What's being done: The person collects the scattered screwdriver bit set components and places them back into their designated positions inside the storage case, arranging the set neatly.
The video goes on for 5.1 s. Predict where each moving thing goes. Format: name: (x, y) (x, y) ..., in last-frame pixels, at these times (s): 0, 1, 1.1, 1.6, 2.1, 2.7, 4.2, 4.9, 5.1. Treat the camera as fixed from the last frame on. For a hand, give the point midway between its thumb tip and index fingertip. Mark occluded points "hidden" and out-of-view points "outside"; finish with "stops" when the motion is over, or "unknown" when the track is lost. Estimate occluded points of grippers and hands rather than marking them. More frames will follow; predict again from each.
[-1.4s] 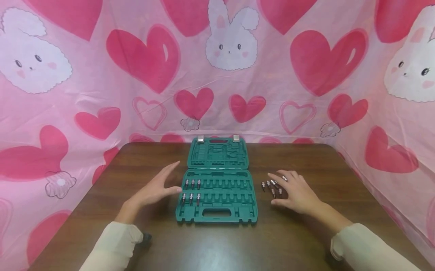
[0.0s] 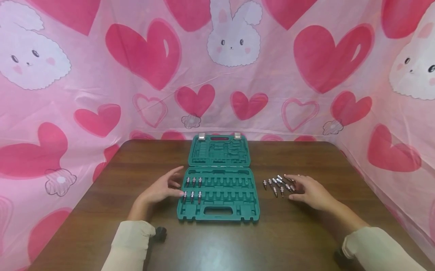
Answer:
silver screwdriver bit socket: (290, 187) (290, 187) (290, 187) (290, 187) (295, 191) (295, 188) (252, 181) (241, 178) (238, 178)
right hand: (289, 188) (293, 192) (293, 192) (293, 192) (295, 194) (296, 191) (252, 184) (241, 180) (237, 181)

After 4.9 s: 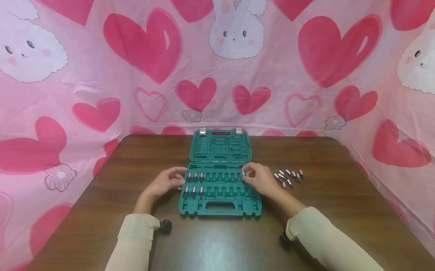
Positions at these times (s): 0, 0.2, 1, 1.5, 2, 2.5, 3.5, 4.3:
silver screwdriver bit socket: (243, 174) (240, 174) (223, 173) (215, 174) (209, 175) stops
right hand: (243, 176) (239, 177) (222, 175) (214, 175) (207, 176) (206, 176) (207, 174) (209, 177)

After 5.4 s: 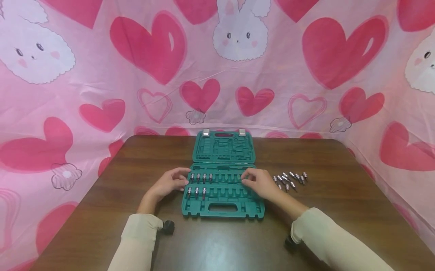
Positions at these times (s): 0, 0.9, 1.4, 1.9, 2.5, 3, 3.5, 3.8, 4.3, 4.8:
silver screwdriver bit socket: (280, 187) hidden hidden hidden (280, 187) (280, 187) (277, 185) (271, 182) (257, 178) (245, 178)
right hand: (242, 181) (264, 182) (272, 183) (278, 186) (278, 188) (280, 189) (278, 187) (272, 184) (258, 179) (245, 179)

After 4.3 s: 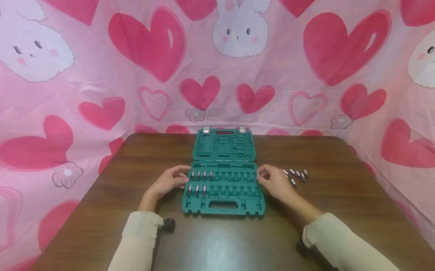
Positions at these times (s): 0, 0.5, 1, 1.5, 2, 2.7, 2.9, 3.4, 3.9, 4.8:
silver screwdriver bit socket: (258, 175) (246, 176) (235, 178) (225, 180) (215, 183) (211, 188) stops
right hand: (258, 177) (245, 177) (235, 179) (224, 182) (214, 185) (210, 188) (210, 188) (211, 188) (212, 185) (234, 182)

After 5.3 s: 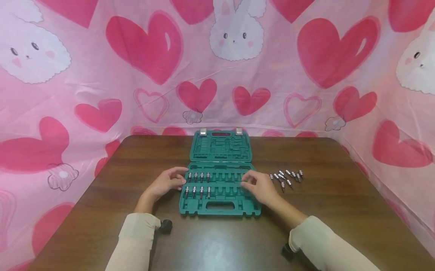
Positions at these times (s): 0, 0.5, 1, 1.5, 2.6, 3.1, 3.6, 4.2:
silver screwdriver bit socket: (283, 186) hidden hidden hidden (283, 186) (280, 185) (270, 181) (253, 178)
right hand: (242, 184) (258, 183) (269, 184) (278, 186) (284, 189) (281, 187) (271, 182) (253, 181)

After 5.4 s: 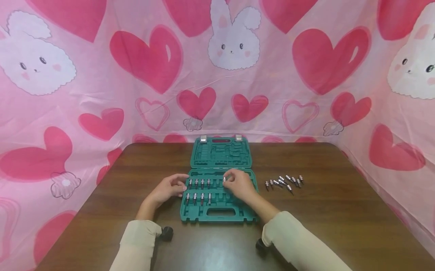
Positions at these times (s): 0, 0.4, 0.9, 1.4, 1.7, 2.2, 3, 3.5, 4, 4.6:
silver screwdriver bit socket: (224, 179) (219, 179) (216, 180) stops
right hand: (223, 182) (218, 182) (215, 182) (214, 182) (213, 180) (214, 181) (216, 178) (225, 180) (235, 180) (247, 179)

